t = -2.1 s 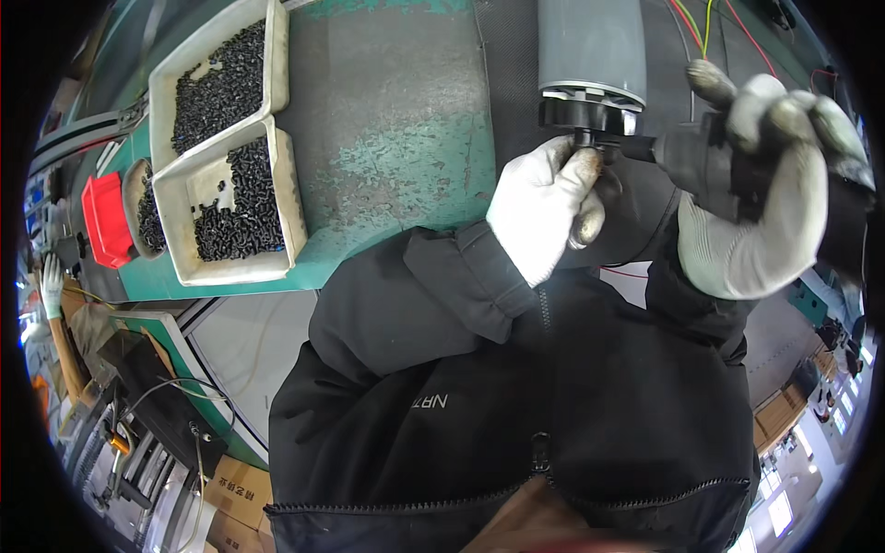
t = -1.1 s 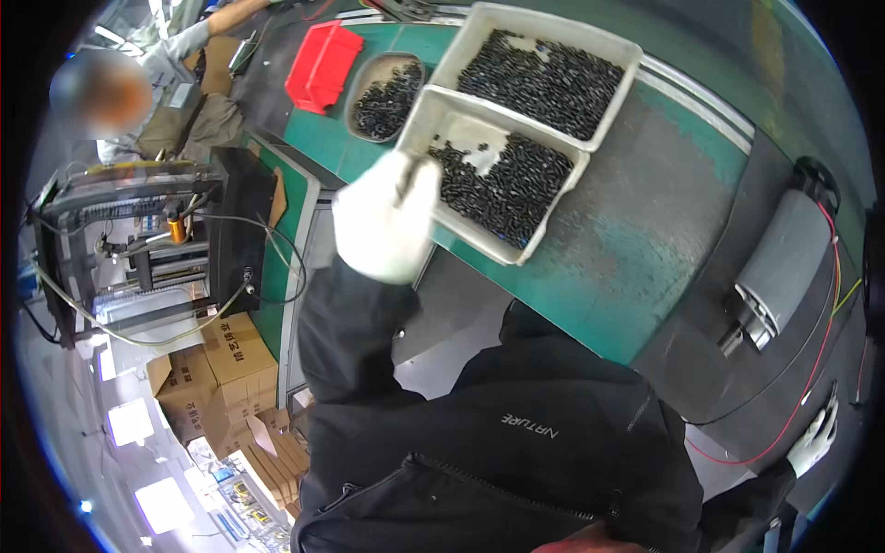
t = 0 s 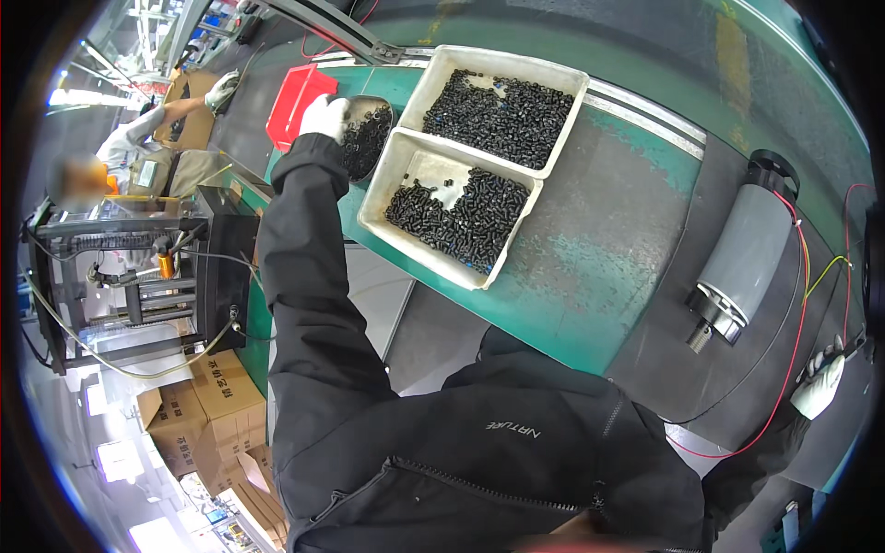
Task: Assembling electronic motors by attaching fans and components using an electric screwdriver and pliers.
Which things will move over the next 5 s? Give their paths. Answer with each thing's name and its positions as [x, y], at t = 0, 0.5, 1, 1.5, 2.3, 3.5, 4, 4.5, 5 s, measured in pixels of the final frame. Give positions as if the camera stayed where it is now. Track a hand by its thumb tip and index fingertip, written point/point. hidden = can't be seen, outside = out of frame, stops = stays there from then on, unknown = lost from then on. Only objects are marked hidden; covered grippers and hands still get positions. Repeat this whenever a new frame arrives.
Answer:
gray cylindrical motor with fan and wires: [744, 249] [744, 249] [744, 249] [747, 246] [760, 383] [774, 383] [838, 150] [856, 176] [856, 176]
blue-handled pliers: [830, 359] [801, 361] [812, 386] [828, 261] [823, 453] [826, 395] stops
small black retaining ring: hidden [666, 224] [770, 298] [774, 335] [775, 389] hidden hidden hidden hidden
left hand: [355, 98]/[352, 102] [621, 198]/[645, 183] [763, 298]/[775, 280] [787, 171]/[755, 150] [717, 464]/[824, 322] [747, 464]/[821, 395] [403, 307]/[439, 313] [322, 191]/[305, 197] [328, 174]/[302, 182]
right hand: [838, 361]/[837, 342] [802, 372]/[834, 309] [801, 382]/[834, 318] [823, 266]/[821, 242] [820, 458]/[844, 389] [722, 413]/[748, 355] [835, 146]/[835, 169] [638, 22]/[637, 3] [582, 31]/[586, 5]

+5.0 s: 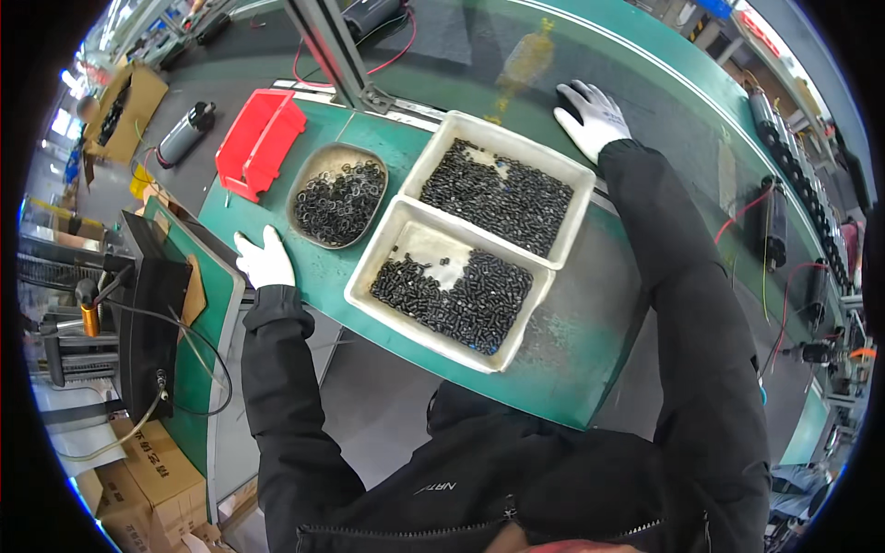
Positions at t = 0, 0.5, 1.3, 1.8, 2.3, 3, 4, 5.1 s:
gray cylindrical motor with fan and wires: [371, 15] [371, 15] [371, 15] [394, 0] [375, 23] [696, 191] [720, 301] [719, 314]
left hand: [266, 230]/[234, 235] [261, 238]/[230, 243] [282, 221]/[251, 218] [287, 231]/[253, 225] [283, 243]/[250, 237] [274, 236]/[258, 225] [597, 293]/[587, 276] [491, 161]/[489, 150]
right hand: [559, 114]/[565, 87] [582, 139]/[579, 138] [438, 28]/[423, 45] [337, 28]/[334, 44] [370, 45]/[382, 41] [714, 240]/[728, 249] [675, 358]/[675, 368] [809, 348]/[815, 329]

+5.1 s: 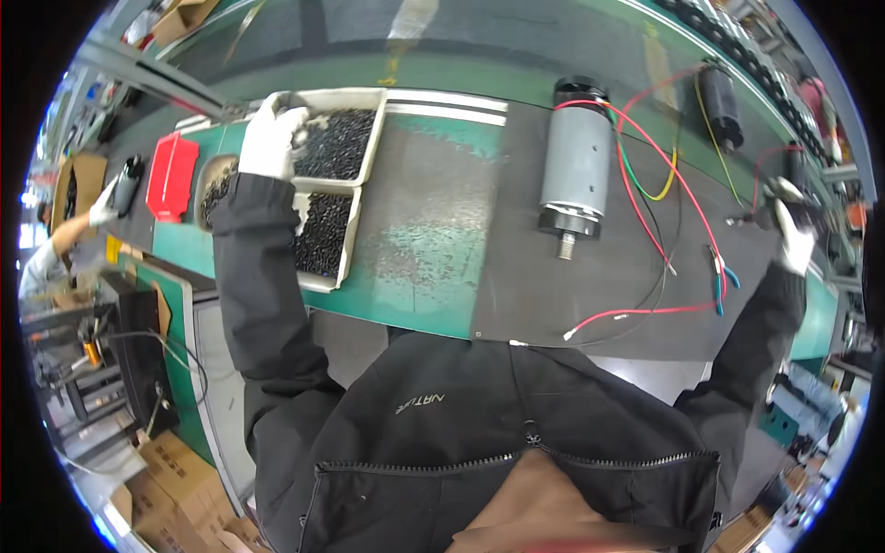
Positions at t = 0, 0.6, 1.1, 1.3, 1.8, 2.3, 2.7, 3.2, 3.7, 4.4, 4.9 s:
gray cylindrical motor with fan and wires: [575, 163] [575, 163] [575, 163] [575, 163] [575, 180] [573, 181] [576, 180] [585, 157] [594, 172] stops
black and gray electric screwdriver: [788, 212] [750, 276] [710, 270] [684, 265] [690, 246] [680, 244] [651, 245] [676, 238] [728, 250] [720, 273] [727, 290]
small black screw: hidden [572, 235] [578, 254] [572, 278] [581, 237] [575, 236] hidden hidden hidden hidden hidden
left hand: [304, 117]/[306, 107] [553, 218]/[592, 211] [569, 248]/[581, 259] [561, 266]/[570, 298] [560, 241]/[574, 254] [570, 248]/[576, 248] [574, 256]/[572, 246] [574, 247]/[576, 246] [542, 260]/[539, 259] [283, 199]/[276, 185] [556, 237]/[588, 251]
right hand: [781, 208]/[783, 185] [778, 277]/[822, 246] [783, 283]/[798, 246] [733, 270]/[747, 207] [725, 243]/[748, 210] [713, 242]/[738, 205] [681, 242]/[703, 200] [688, 211]/[697, 180] [775, 238]/[766, 211] [756, 262]/[755, 235] [789, 309]/[808, 249]

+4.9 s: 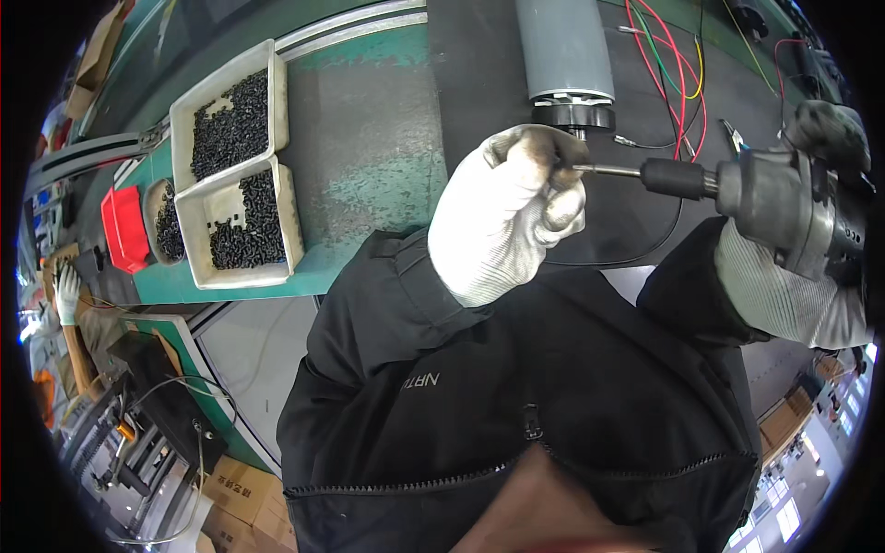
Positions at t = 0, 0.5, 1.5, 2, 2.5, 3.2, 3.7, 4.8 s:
gray cylindrical motor with fan and wires: [566, 53] [566, 53] [567, 67] [555, 53] [559, 36] stops
black and gray electric screwdriver: [802, 207] [760, 180] [732, 154] [724, 135] [771, 121] [811, 110] stops
blue-handled pliers: [734, 138] [734, 138] [734, 138] [734, 138] [734, 138] [742, 155] [765, 146] [750, 143]
small black screw: [567, 167] [592, 159] hidden hidden hidden hidden hidden hidden
left hand: [528, 142]/[582, 151] [568, 149]/[588, 178] [570, 142]/[592, 151] [567, 144]/[582, 153] [482, 209]/[476, 178] [171, 187]/[163, 187] [147, 210]/[146, 207] [138, 226]/[134, 227]

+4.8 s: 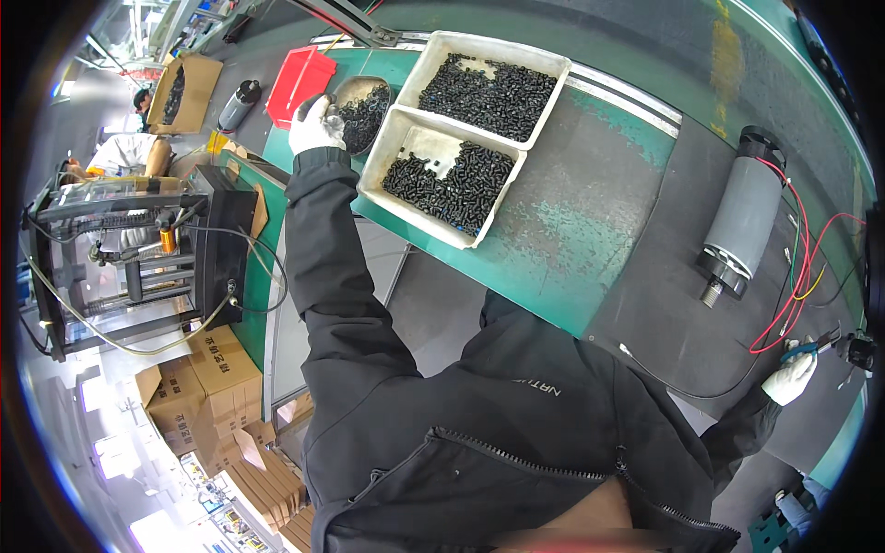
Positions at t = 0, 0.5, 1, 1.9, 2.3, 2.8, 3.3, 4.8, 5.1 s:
gray cylindrical motor with fan and wires: [743, 214] [743, 214] [743, 214] [743, 214] [739, 211] [765, 331] [747, 349] [803, 253] [818, 132]
blue-handled pliers: [809, 347] [813, 347] [788, 344] [785, 323] [803, 251] [847, 399] [841, 407] [807, 378] [807, 378]
left hand: [322, 98]/[317, 96] [329, 102]/[349, 95] [733, 270]/[741, 257] [731, 262]/[736, 244] [765, 143]/[730, 134] [737, 397]/[833, 266] [720, 421]/[771, 355] [767, 341]/[814, 275] [579, 363]/[600, 353]
right hand: [810, 355]/[808, 339] [814, 356]/[814, 338] [762, 346]/[794, 291] [760, 327]/[781, 280] [794, 238]/[788, 217] [798, 416]/[824, 342] [825, 378]/[844, 332] [784, 264]/[787, 240] [820, 126]/[822, 124]

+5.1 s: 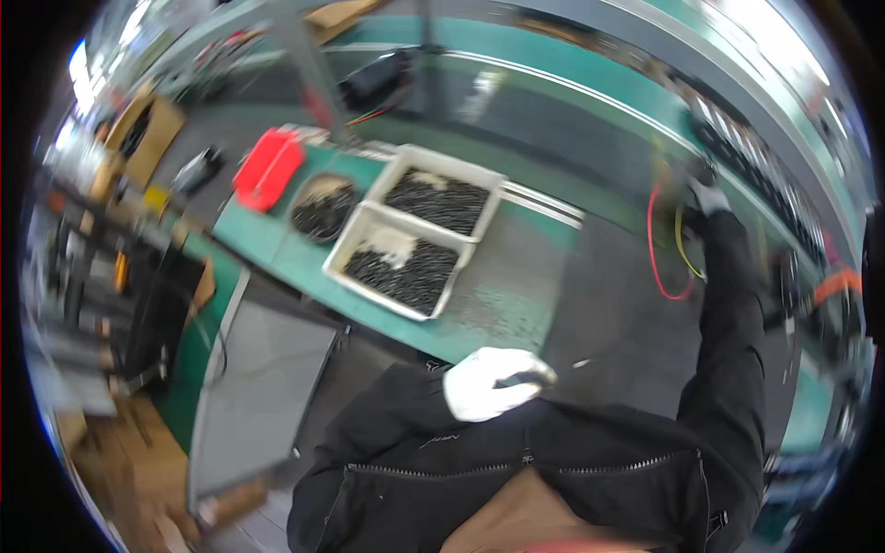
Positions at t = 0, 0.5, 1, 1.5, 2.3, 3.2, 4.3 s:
gray cylindrical motor with fan and wires: [700, 191] [718, 204] stops
gray cylindrical motor with fan and wires: [373, 79] [373, 79] [371, 78] [400, 69] [594, 185] [635, 234] [615, 262]
left hand: [533, 390]/[548, 380] [281, 273]/[266, 263] [305, 245]/[291, 231] [303, 254]/[287, 239] [282, 251]/[269, 242] [637, 389]/[626, 377] [423, 171]/[411, 159]
right hand: [701, 185]/[704, 183] [590, 232]/[593, 210] [364, 70]/[356, 89] [365, 98]/[380, 98] [622, 231]/[640, 243] [649, 286]/[658, 305] [775, 324]/[781, 312]

